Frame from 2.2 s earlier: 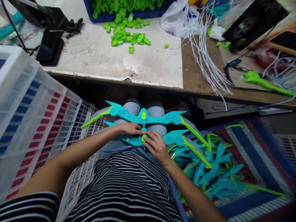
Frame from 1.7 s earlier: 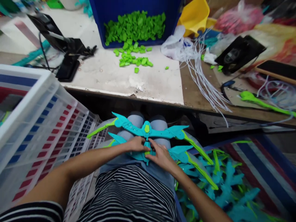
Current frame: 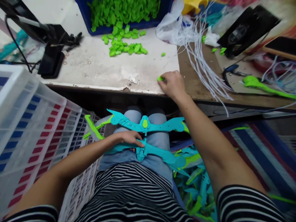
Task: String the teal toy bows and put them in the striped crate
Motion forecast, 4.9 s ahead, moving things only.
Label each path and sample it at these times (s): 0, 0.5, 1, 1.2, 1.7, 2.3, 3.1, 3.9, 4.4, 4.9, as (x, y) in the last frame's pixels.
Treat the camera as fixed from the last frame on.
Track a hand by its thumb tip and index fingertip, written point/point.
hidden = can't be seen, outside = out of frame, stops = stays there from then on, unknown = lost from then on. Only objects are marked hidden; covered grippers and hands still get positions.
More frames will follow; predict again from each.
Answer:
teal toy bow with green tips: (142, 152) (144, 148) (143, 147) (144, 149) (142, 149) (142, 148) (142, 149) (134, 148) (134, 148) (138, 150)
small green plastic cap: (160, 79) (156, 80) (149, 107) (144, 148) (142, 151) (142, 149) hidden (136, 147) stops
white bow string: hidden hidden hidden hidden hidden hidden hidden (233, 128) (220, 145) (206, 144)
left hand: (147, 148)/(140, 148) (148, 144)/(142, 144) (148, 141)/(141, 144) (147, 141)/(141, 144) (145, 147)/(139, 144) (144, 147)/(139, 144) (141, 154)/(143, 144) (175, 184)/(176, 182) (189, 183)/(193, 186) (203, 191)/(201, 193)
right hand: (157, 80)/(159, 79) (158, 84)/(158, 83) (148, 111)/(147, 106) (144, 153)/(141, 147) (140, 151)/(142, 146) (141, 152)/(142, 144) (155, 146)/(154, 135) (222, 162)/(224, 162) (212, 192)/(208, 192) (206, 191)/(203, 190)

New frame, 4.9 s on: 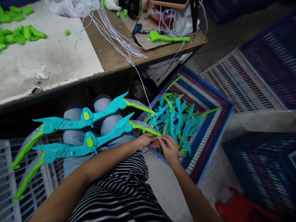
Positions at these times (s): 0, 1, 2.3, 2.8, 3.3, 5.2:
white bow string: (149, 104) (127, 146) hidden hidden hidden hidden
white bow string: hidden (129, 61) (144, 83) (142, 83) (140, 82) (27, 159)
left hand: (160, 139)/(160, 141) (66, 162)/(70, 159) (149, 120)/(152, 120) unknown
right hand: (159, 138)/(158, 138) (144, 76)/(144, 73) (157, 113)/(155, 115) unknown

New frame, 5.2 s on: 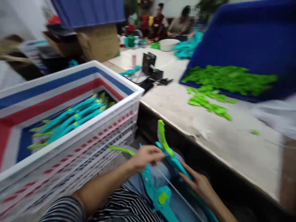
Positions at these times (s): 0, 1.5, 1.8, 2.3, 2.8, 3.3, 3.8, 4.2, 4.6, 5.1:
teal toy bow with green tips: (190, 180) (205, 197) (174, 157) (182, 168) (191, 182) (205, 201) (208, 203) (211, 207) (206, 206) (190, 197)
white bow string: (173, 187) (186, 178) (162, 150) (161, 142) (160, 134) (159, 126) (211, 197) (215, 203) (204, 196) (168, 178)
left hand: (169, 157)/(166, 159) (166, 128)/(161, 127) (163, 127)/(159, 127) (162, 131)/(167, 129) (158, 124)/(159, 124) (163, 125)/(159, 127) (162, 123)/(159, 125) (162, 128)/(161, 128) (159, 132)/(161, 135) (122, 158)/(121, 159)
right hand: (183, 177)/(177, 164) (180, 146)/(176, 138) (163, 128)/(162, 128) unknown

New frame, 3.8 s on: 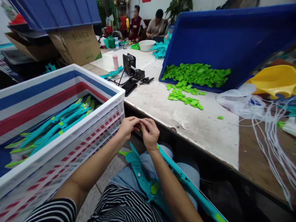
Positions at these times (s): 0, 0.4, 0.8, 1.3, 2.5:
teal toy bow with green tips: (155, 189) (155, 189) (155, 189) (155, 189) outside
teal toy bow with green tips: (185, 181) (188, 184) (185, 184) (173, 179) (173, 179)
white bow string: (185, 175) (189, 179) (182, 176) (153, 168) (153, 168)
left hand: (142, 119)/(140, 122) (143, 124)/(143, 124) (142, 128)/(143, 130) (112, 159)/(110, 161) (113, 147)/(115, 148)
right hand: (142, 122)/(139, 120) (145, 123)/(143, 124) (146, 126)/(144, 129) (127, 153)/(121, 153) (121, 165)/(120, 152)

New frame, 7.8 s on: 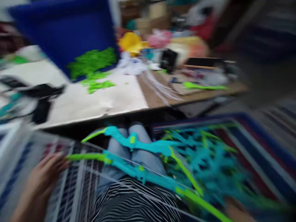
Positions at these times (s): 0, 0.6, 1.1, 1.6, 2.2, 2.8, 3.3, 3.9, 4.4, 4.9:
teal toy bow with green tips: hidden (97, 179) (99, 174) (102, 176) (110, 180) (131, 169) (132, 174) (124, 145) (110, 127) outside
teal toy bow with green tips: (133, 141) (133, 141) (133, 141) (133, 141) (133, 141) (134, 141) (126, 142) (129, 136) (108, 114) outside
small green plastic cap: hidden hidden hidden hidden hidden (131, 167) (132, 179) (124, 145) (112, 128) outside
white bow string: hidden hidden (61, 146) (86, 176) (94, 185) (110, 185) (124, 154) (128, 124) (42, 171) outside
white bow string: (139, 165) (139, 165) (139, 165) (139, 165) (139, 165) (134, 156) (135, 131) (135, 121) (61, 158) outside

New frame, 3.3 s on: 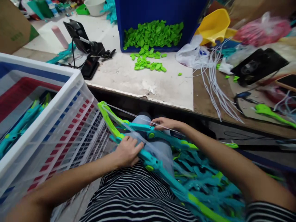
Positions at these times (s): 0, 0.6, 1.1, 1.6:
teal toy bow with green tips: (150, 164) (149, 135) (161, 114) outside
teal toy bow with green tips: (152, 133) (158, 129) (162, 100) outside
small green plastic cap: (149, 168) (149, 135) (164, 117) outside
white bow string: (148, 143) (162, 118) (83, 121) outside
white bow string: (160, 126) (164, 115) (80, 117) outside
left hand: (138, 153)/(142, 144) (142, 124)/(144, 121) (146, 117)/(156, 110) outside
right hand: (153, 129)/(149, 128) (173, 124)/(171, 122) unknown

